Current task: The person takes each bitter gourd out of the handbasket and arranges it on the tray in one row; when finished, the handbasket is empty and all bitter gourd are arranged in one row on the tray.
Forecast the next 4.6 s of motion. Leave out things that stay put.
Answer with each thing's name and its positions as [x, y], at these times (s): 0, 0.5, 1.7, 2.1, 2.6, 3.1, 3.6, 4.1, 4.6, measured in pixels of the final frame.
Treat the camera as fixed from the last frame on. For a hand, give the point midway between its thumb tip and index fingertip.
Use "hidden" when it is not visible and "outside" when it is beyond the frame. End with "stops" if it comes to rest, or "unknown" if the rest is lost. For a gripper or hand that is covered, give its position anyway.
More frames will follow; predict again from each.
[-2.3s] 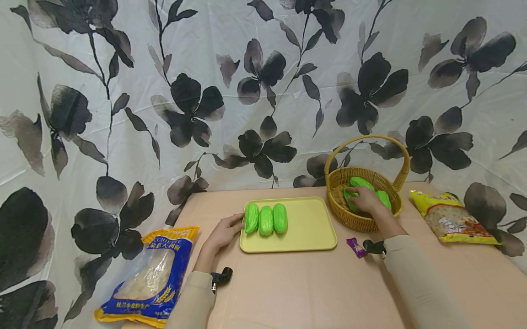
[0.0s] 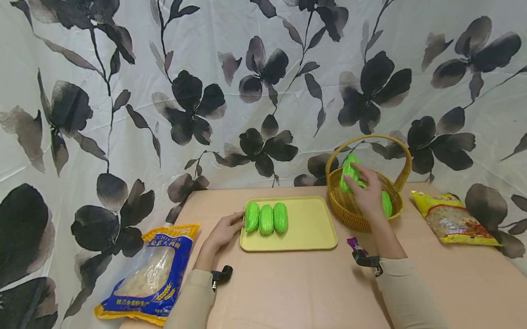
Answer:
green bitter gourd: [348, 173] [345, 169] [309, 196] [303, 208] [299, 215] [298, 218] stops
right hand: [349, 169] [345, 167] [306, 194] [299, 205] [295, 212] stops

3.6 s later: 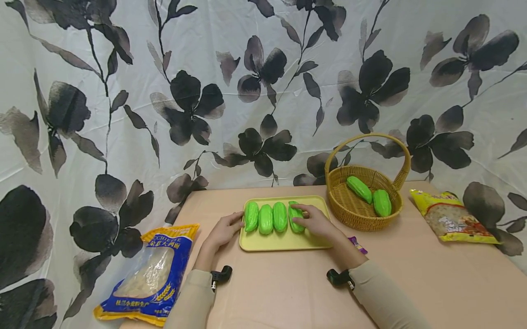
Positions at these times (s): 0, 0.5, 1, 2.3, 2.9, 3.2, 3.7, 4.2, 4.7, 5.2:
right hand: [291, 213] [290, 212] [291, 211] [304, 192] [322, 181] [335, 176] [344, 174] [349, 178] [349, 182] [350, 185]

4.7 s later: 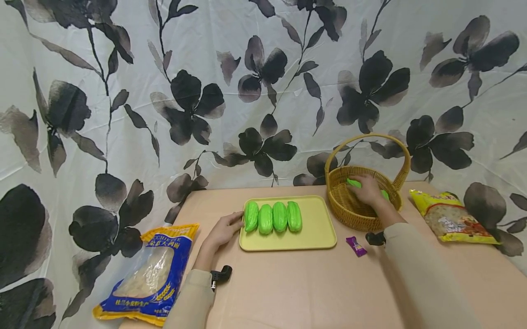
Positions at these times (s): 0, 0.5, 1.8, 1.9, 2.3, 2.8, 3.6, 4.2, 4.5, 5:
green bitter gourd: [356, 185] [355, 184] [354, 194] [354, 194] [355, 190] [356, 180] [354, 169] [349, 168] [345, 166] [335, 170]
right hand: [349, 182] [350, 185] [347, 191] [347, 191] [350, 187] [354, 172] [351, 163] [343, 164] [339, 164] [327, 169]

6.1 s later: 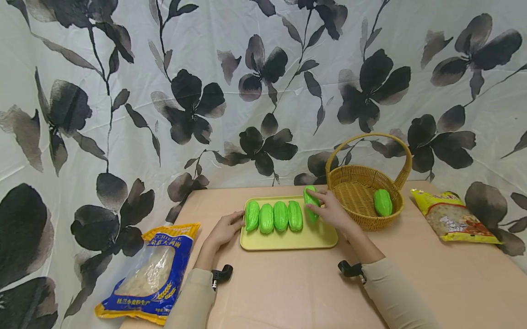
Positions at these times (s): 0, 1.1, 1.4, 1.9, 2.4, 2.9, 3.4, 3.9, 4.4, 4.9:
green bitter gourd: [311, 204] [311, 214] stops
right hand: [306, 198] [304, 207] [303, 208] [303, 209] [304, 209] [304, 208] [307, 194] [321, 183] [338, 178] [355, 180]

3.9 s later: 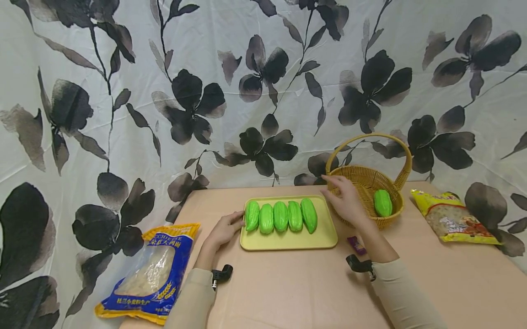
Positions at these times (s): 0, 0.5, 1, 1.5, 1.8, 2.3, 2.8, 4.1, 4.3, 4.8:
green bitter gourd: [383, 203] [383, 203] [383, 203] [383, 203] [381, 210] [373, 204] [367, 205] [367, 204] [366, 199] [355, 185]
right hand: [321, 183] [338, 178] [355, 180] [363, 183] [364, 187] [362, 191] [359, 196] [359, 192] [359, 188] [350, 175]

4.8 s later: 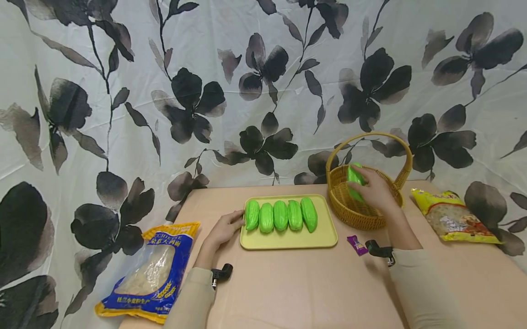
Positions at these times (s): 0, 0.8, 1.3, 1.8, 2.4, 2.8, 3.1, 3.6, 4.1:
green bitter gourd: [356, 184] [332, 184] [323, 190] [319, 195] [319, 201] stops
right hand: [350, 174] [328, 178] [317, 186] [314, 193] [313, 200] stops

